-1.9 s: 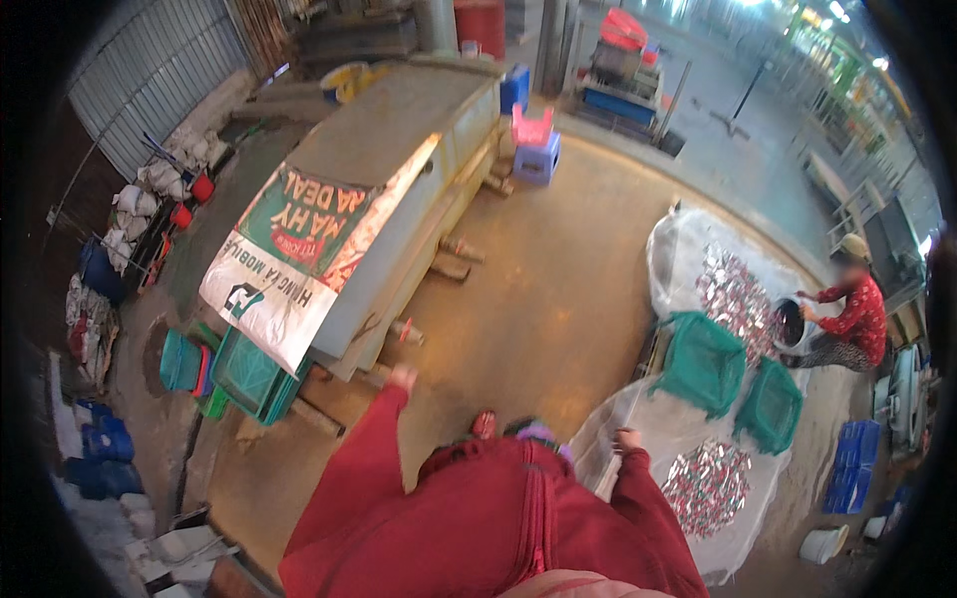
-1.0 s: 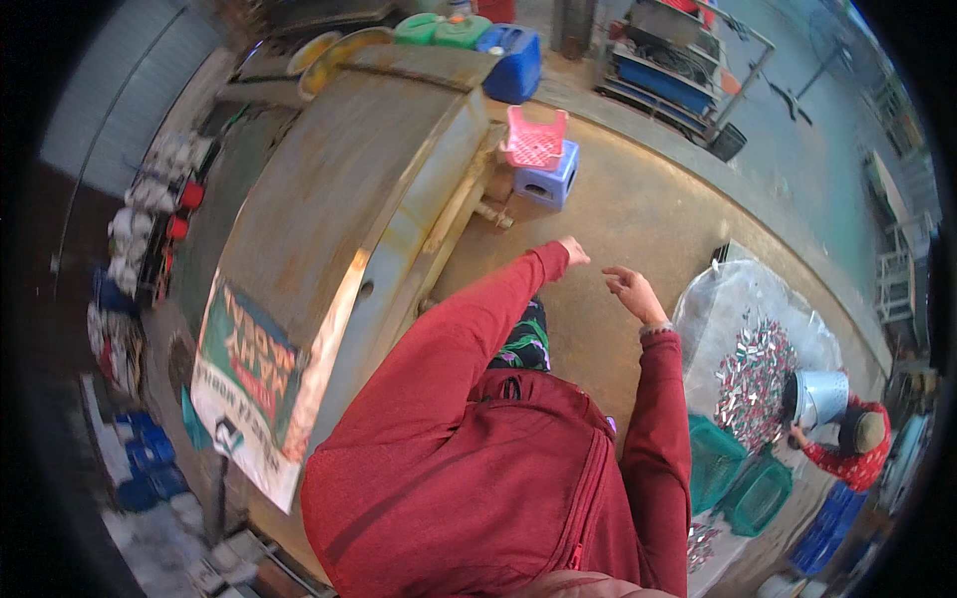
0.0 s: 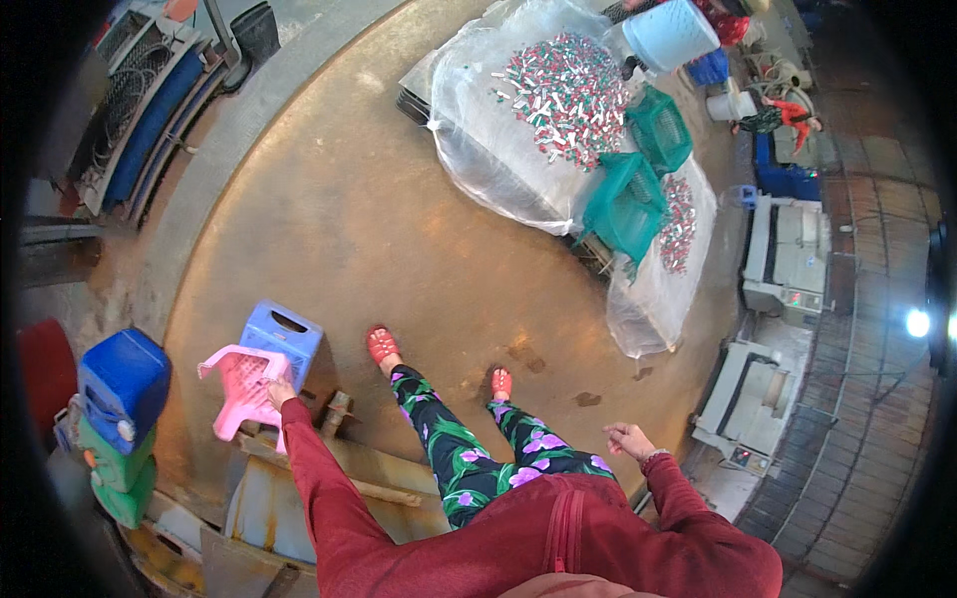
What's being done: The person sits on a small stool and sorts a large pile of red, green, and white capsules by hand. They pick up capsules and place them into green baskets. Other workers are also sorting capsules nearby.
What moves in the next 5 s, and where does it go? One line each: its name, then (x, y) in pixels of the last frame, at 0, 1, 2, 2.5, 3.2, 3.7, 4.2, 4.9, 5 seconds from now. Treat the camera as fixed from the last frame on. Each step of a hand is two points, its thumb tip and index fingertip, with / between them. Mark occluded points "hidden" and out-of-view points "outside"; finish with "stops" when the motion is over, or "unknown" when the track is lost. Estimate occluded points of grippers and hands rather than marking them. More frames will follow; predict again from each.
pink plastic stool: (248, 389) (681, 316) (628, 368) (672, 337) (658, 320) (600, 306) (518, 202) (520, 164) (520, 164)
left hand: (281, 375)/(278, 385) (650, 239)/(624, 228) (543, 220)/(533, 211) (615, 208)/(596, 200) (606, 132)/(590, 127) (579, 90)/(561, 70) (568, 84)/(564, 62) (527, 69)/(521, 62) (524, 73)/(518, 67)
right hand: (611, 434)/(603, 432) (700, 310)/(695, 317) (594, 389)/(607, 379) (641, 357)/(645, 369) (613, 352)/(609, 362) (528, 345)/(523, 347) (508, 304)/(503, 308) (512, 296)/(509, 298) (512, 294)/(510, 295)

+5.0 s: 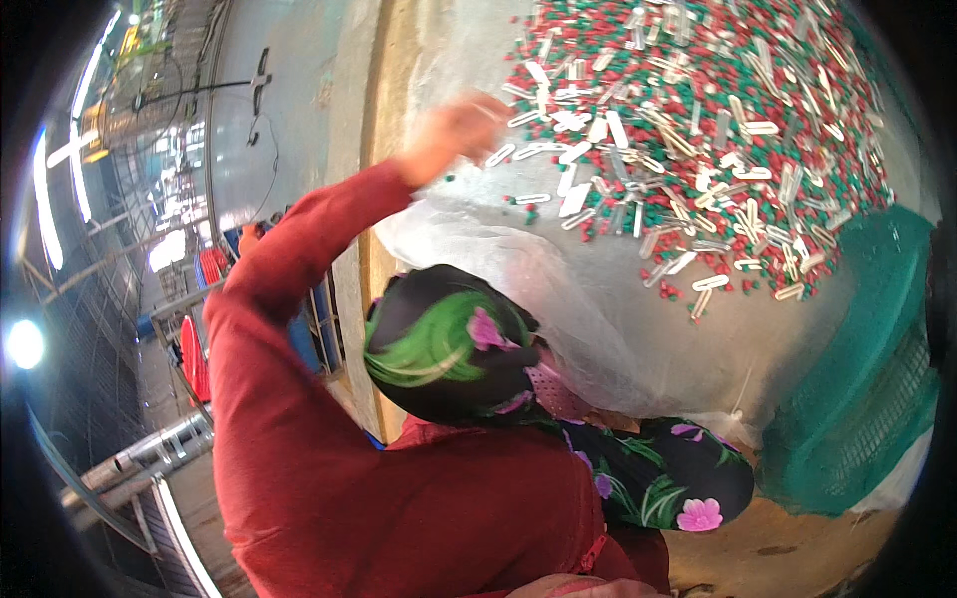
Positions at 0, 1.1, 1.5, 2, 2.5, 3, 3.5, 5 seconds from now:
handful of silver metal clips: hidden (639, 231) (655, 255) (651, 267) (701, 275) (681, 276) (661, 277) (682, 266)
handful of silver metal clips: hidden hidden hidden hidden (531, 180) (590, 211) (633, 236) (627, 194)
left hand: (484, 172)/(474, 156) (626, 218)/(640, 212) (623, 239)/(626, 233) (637, 252)/(631, 229) (530, 156)/(546, 160) (599, 244)/(587, 228) (630, 253)/(628, 251) (636, 211)/(636, 216)
right hand: (642, 485)/(648, 477) (647, 234)/(643, 210) (672, 257)/(670, 240) (650, 253)/(657, 228) (728, 264)/(704, 253) (683, 240)/(703, 244) (654, 249)/(660, 241) (691, 237)/(690, 219)

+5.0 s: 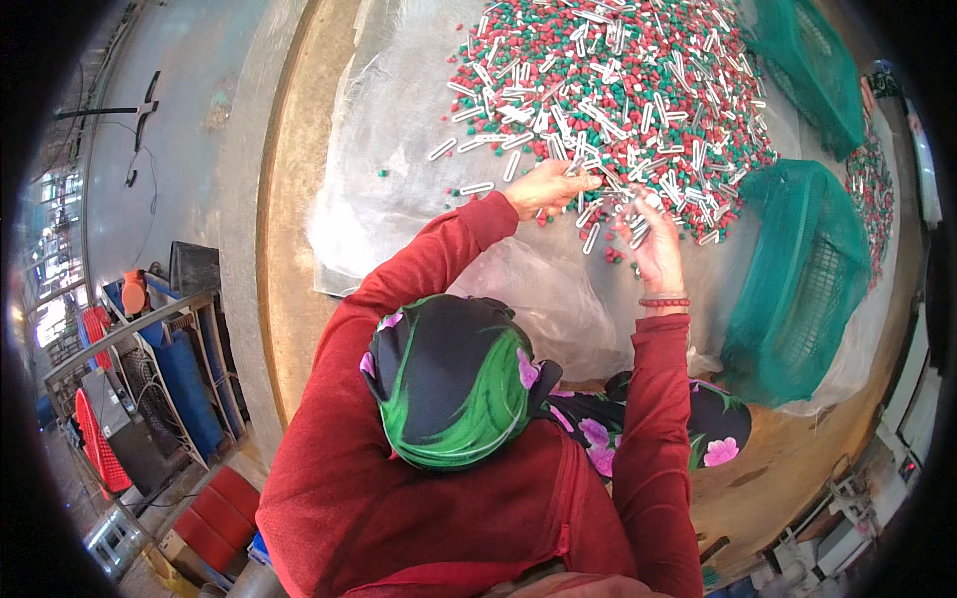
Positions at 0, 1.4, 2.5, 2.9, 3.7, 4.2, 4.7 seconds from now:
handful of silver metal clips: (636, 227) (585, 148) (633, 255) (657, 221) (640, 230) (625, 238) (813, 281)
handful of silver metal clips: (586, 170) (511, 116) (520, 140) hidden hidden (630, 228) hidden
left hand: (600, 182)/(591, 191) (506, 122)/(509, 123) (528, 113)/(535, 126) (572, 206)/(574, 200) (615, 227)/(600, 229) (622, 255)/(643, 225) (628, 156)/(636, 137)
right hand: (642, 200)/(635, 189) (561, 141)/(570, 157) (659, 232)/(638, 226) (648, 225)/(659, 221) (638, 212)/(635, 210) (658, 229)/(636, 210) (829, 304)/(814, 259)

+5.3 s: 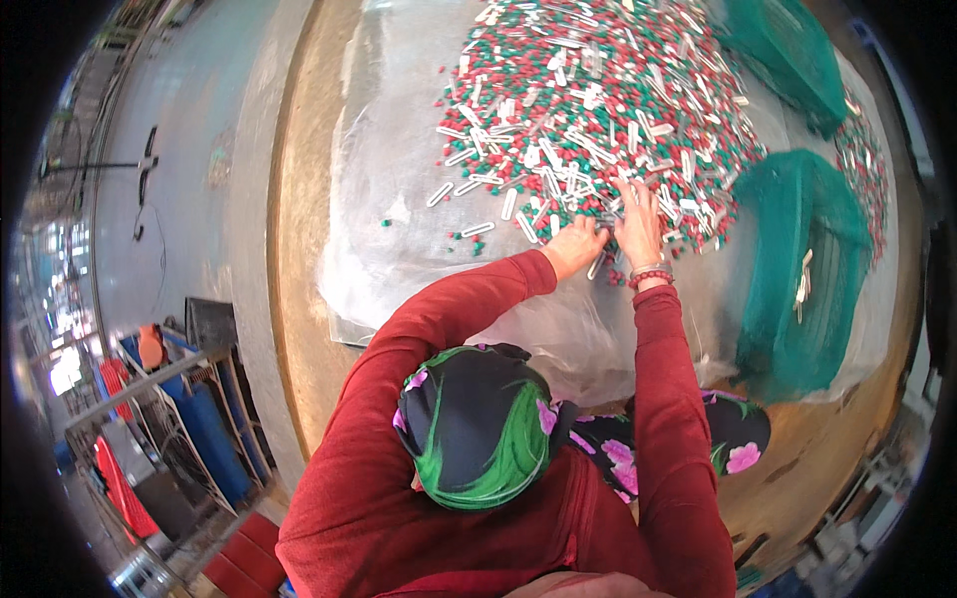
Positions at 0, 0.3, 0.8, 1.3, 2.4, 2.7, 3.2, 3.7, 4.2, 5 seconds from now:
handful of silver metal clips: hidden hidden hidden (623, 206) (610, 244) (608, 250) (625, 273) (597, 242) (643, 283) (600, 231)
handful of silver metal clips: hidden hidden hidden hidden hidden hidden hidden (504, 207) (548, 220) (562, 186)
left hand: (591, 244)/(596, 234) (563, 214)/(563, 185) (555, 183)/(547, 180) (547, 175)/(542, 165) (547, 194)/(536, 195) (553, 207)/(542, 202) (570, 209)/(562, 190) (519, 186)/(528, 199) (554, 237)/(541, 235) (565, 201)/(560, 193)
right hand: (628, 216)/(627, 184) (616, 219)/(618, 205) (594, 223)/(598, 189) (610, 207)/(615, 195) (615, 241)/(610, 222) (644, 231)/(616, 207) (639, 252)/(626, 249) (591, 246)/(602, 237) (651, 261)/(632, 260) (602, 234)/(604, 220)

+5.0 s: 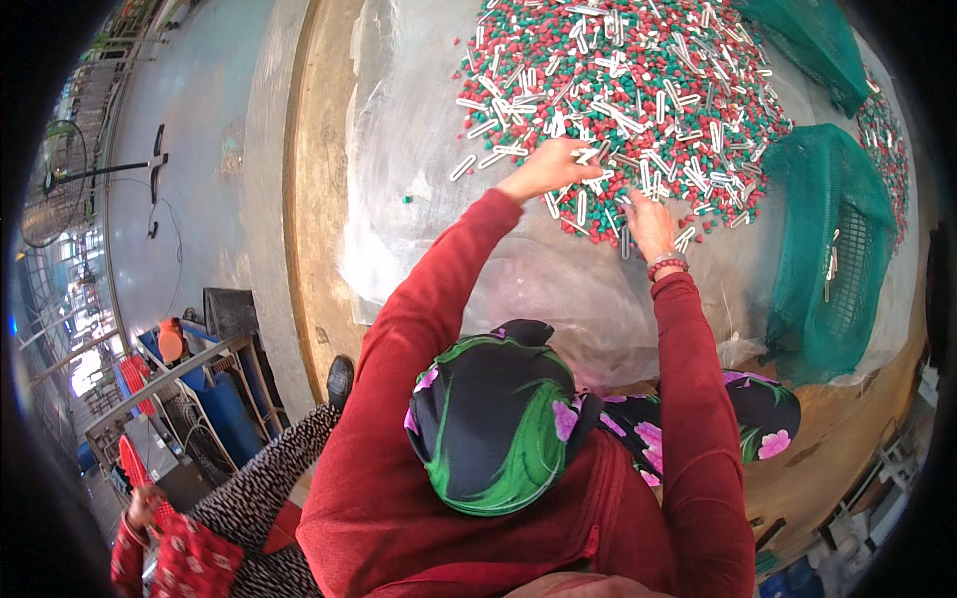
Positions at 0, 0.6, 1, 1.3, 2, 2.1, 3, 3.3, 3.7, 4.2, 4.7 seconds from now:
handful of silver metal clips: (628, 202) (688, 228) (663, 202) (676, 237) (639, 232) (633, 210) hidden hidden hidden hidden hidden
handful of silver metal clips: (589, 155) (536, 167) (522, 164) (547, 182) hidden hidden hidden hidden hidden hidden hidden
handful of silver metal clips: hidden hidden hidden hidden hidden hidden hidden hidden (628, 184) (668, 139) (633, 183)
left hand: (592, 171)/(586, 163) (543, 150)/(553, 163) (542, 174)/(544, 176) (560, 195)/(549, 190) (628, 227)/(642, 200) (636, 240)/(662, 208) (516, 173)/(511, 162) (540, 182)/(536, 157) (561, 175)/(560, 156) (622, 123)/(617, 106) (579, 165)/(575, 155)
right hand: (630, 205)/(631, 191) (670, 218)/(672, 217) (647, 206)/(652, 202) (685, 209)/(666, 201) (671, 207)/(635, 183) (664, 207)/(633, 184) (661, 194)/(671, 163) (624, 197)/(640, 171) (624, 176)/(623, 172) (655, 136)/(658, 123) (629, 189)/(633, 175)

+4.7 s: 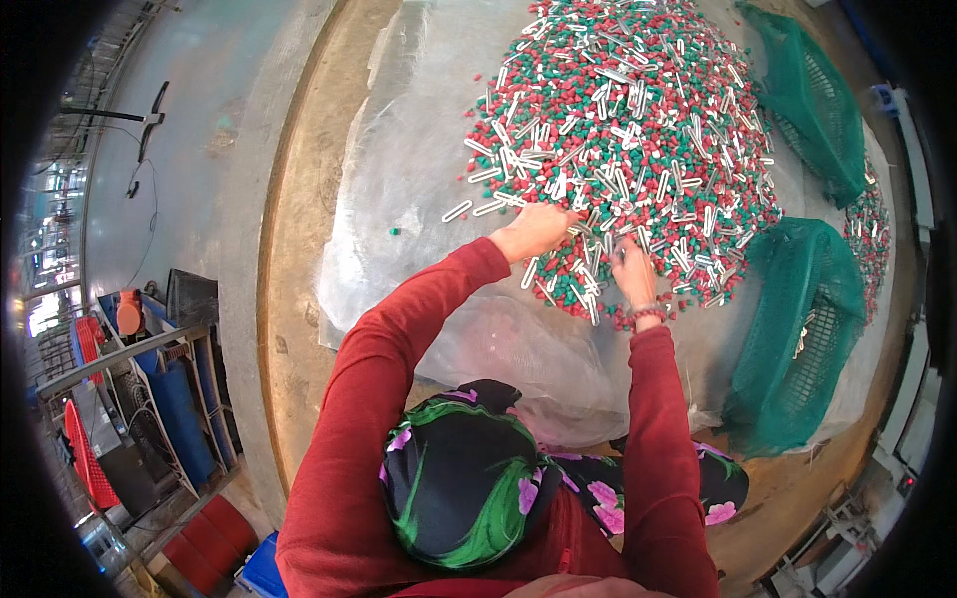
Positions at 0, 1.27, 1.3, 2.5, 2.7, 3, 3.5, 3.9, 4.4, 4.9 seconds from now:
handful of silver metal clips: (619, 251) hidden hidden (639, 251) (609, 245) (620, 280) (619, 253) (653, 264) (620, 281) (632, 276)
handful of silver metal clips: hidden hidden hidden hidden (575, 215) (555, 230) (572, 245) (544, 237) (537, 237) hidden
left hand: (572, 228)/(570, 217) (610, 222)/(605, 218) (605, 228)/(599, 223) (577, 187)/(552, 180) (567, 223)/(554, 211) (568, 250)/(563, 247) (582, 257)/(574, 236) (557, 241)/(556, 248) (540, 206)/(551, 215) (548, 244)/(539, 227)
right hand: (614, 256)/(621, 244) (649, 179)/(655, 171) (642, 179)/(652, 169) (624, 246)/(636, 243) (594, 252)/(612, 246) (621, 260)/(609, 260) (598, 244)/(598, 246) (661, 245)/(655, 246) (609, 281)/(614, 275) (637, 262)/(635, 259)

